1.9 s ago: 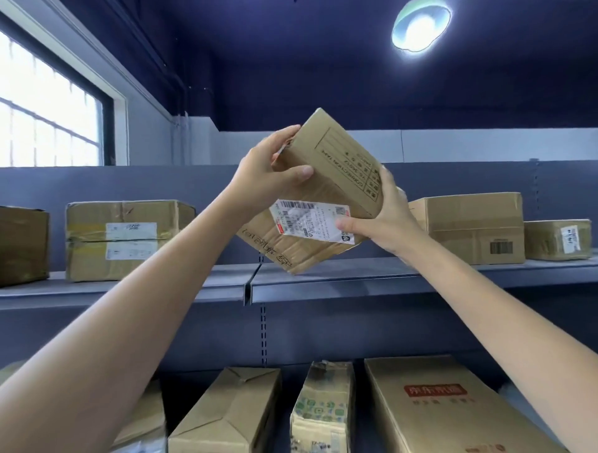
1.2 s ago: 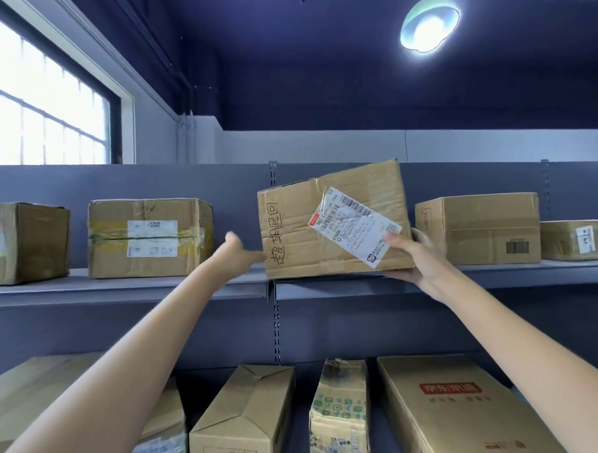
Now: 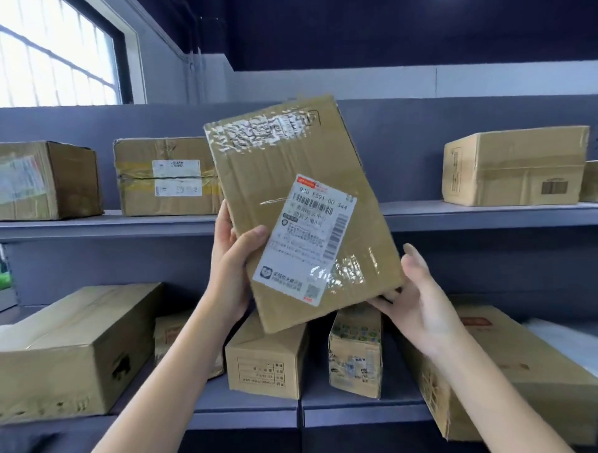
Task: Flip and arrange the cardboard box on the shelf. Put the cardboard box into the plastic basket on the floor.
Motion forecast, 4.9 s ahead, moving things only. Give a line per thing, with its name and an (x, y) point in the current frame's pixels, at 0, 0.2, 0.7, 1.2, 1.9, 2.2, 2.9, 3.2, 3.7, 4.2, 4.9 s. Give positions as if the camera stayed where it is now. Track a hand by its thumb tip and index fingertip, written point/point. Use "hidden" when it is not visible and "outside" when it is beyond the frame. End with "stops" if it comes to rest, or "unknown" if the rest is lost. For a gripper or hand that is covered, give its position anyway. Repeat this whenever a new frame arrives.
flat cardboard box with handwriting and diagonal label: (302, 213) (295, 245) (274, 372) outside outside outside outside outside outside outside outside
left hand: (268, 232)/(258, 198) (254, 265)/(254, 237) (223, 391)/(230, 364) outside outside outside outside outside outside outside outside
right hand: (401, 265)/(384, 245) (356, 323)/(344, 279) outside/(334, 374) outside outside outside outside outside outside outside outside

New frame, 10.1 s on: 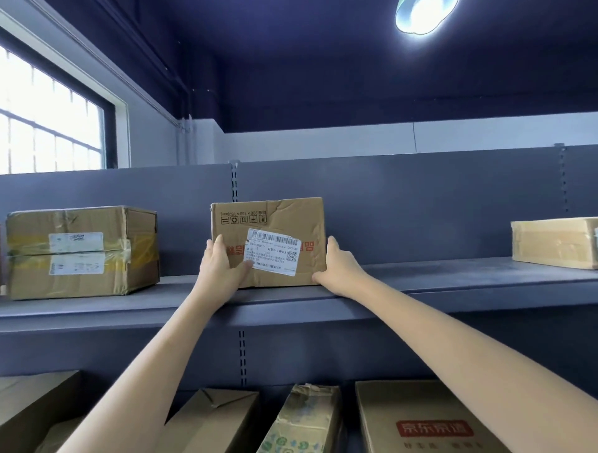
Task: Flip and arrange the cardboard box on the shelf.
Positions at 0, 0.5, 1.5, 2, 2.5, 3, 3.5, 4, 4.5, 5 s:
medium cardboard box with red print and barcode: (269, 243) (252, 240) stops
small oblong cardboard box with white end sticker: (557, 242) (557, 242) (580, 240) (532, 227) (452, 247) (453, 262) (527, 302) (494, 296) (496, 279) (432, 257)
left hand: (249, 260)/(225, 236) (373, 233)/(346, 204) outside/(586, 250) (550, 268)/(529, 215) (444, 302)/(435, 231) (420, 316)/(405, 277) (473, 290)/(468, 266) (523, 299)/(481, 239) (468, 291)/(448, 264) (406, 269)/(389, 253)
right hand: (314, 272)/(327, 242) (456, 250)/(460, 213) outside (563, 246)/(575, 209) (463, 318)/(511, 195) (577, 330)/(558, 248) outside (594, 369)/(538, 337) (580, 265)/(577, 243) (497, 247)/(492, 217)

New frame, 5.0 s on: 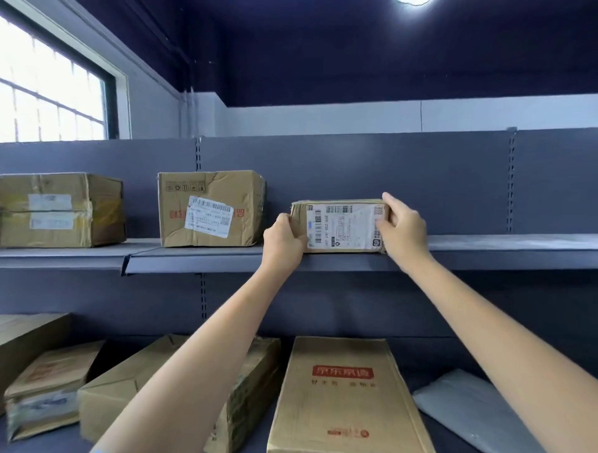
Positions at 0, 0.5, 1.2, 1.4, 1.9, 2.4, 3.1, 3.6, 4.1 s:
small oblong cardboard box with white end sticker: (339, 226) (333, 225) (327, 224) (327, 223) (325, 223) (325, 223) hidden hidden hidden
left hand: (303, 233)/(294, 220) (302, 232)/(296, 210) (295, 229)/(279, 204) (296, 221)/(289, 200) (237, 249)/(238, 223) outside outside outside outside
right hand: (380, 218)/(385, 193) (370, 225)/(369, 196) (349, 228)/(361, 201) (365, 217)/(363, 208) (293, 254)/(284, 234) outside/(8, 353) outside outside outside

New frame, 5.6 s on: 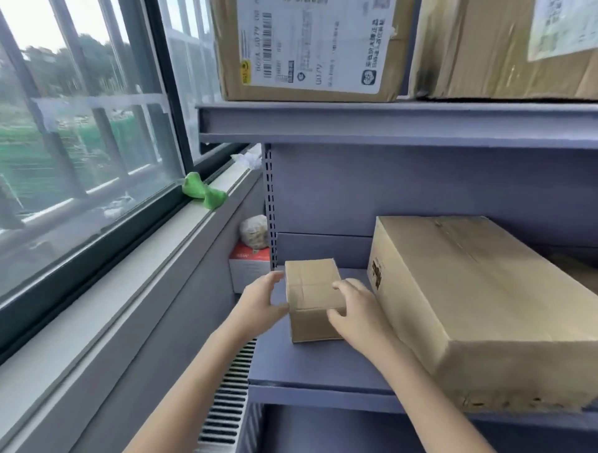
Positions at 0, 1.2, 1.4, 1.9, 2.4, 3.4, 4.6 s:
small cube-like cardboard box with blue-marked label: (314, 300) (322, 305) (315, 313) (311, 317) (309, 317) (304, 315) (312, 291)
left hand: (285, 300)/(283, 267) (306, 312)/(296, 270) (292, 322)/(269, 287) (299, 338)/(281, 323) (309, 350)/(300, 327) (290, 331)/(265, 307) (282, 326)/(266, 293)
right hand: (331, 305)/(331, 279) (335, 303)/(341, 272) (339, 291)/(337, 287) (328, 319)/(325, 298) (323, 329)/(337, 285) (326, 335)/(346, 299) (326, 334)/(343, 306)

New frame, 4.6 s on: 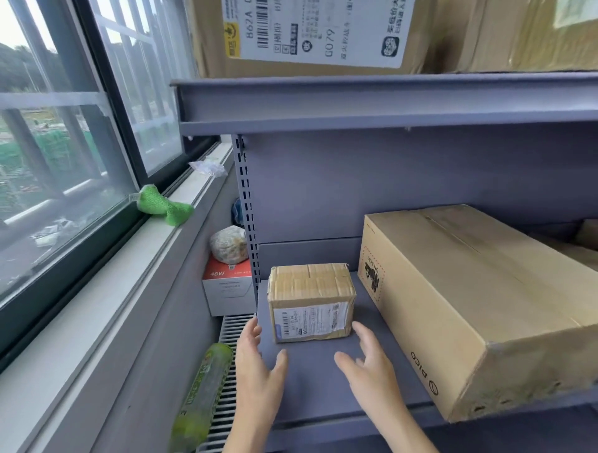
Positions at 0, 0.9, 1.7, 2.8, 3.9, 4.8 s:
large cardboard box with black handling symbols: (478, 306) (478, 306) (474, 303) outside (511, 318) (586, 408)
left hand: (284, 352)/(259, 317) (469, 423)/(443, 376) (488, 421)/(460, 375) outside (551, 449)/(486, 384) outside/(597, 409)
right hand: (336, 354)/(348, 318) outside/(595, 439) outside outside outside outside

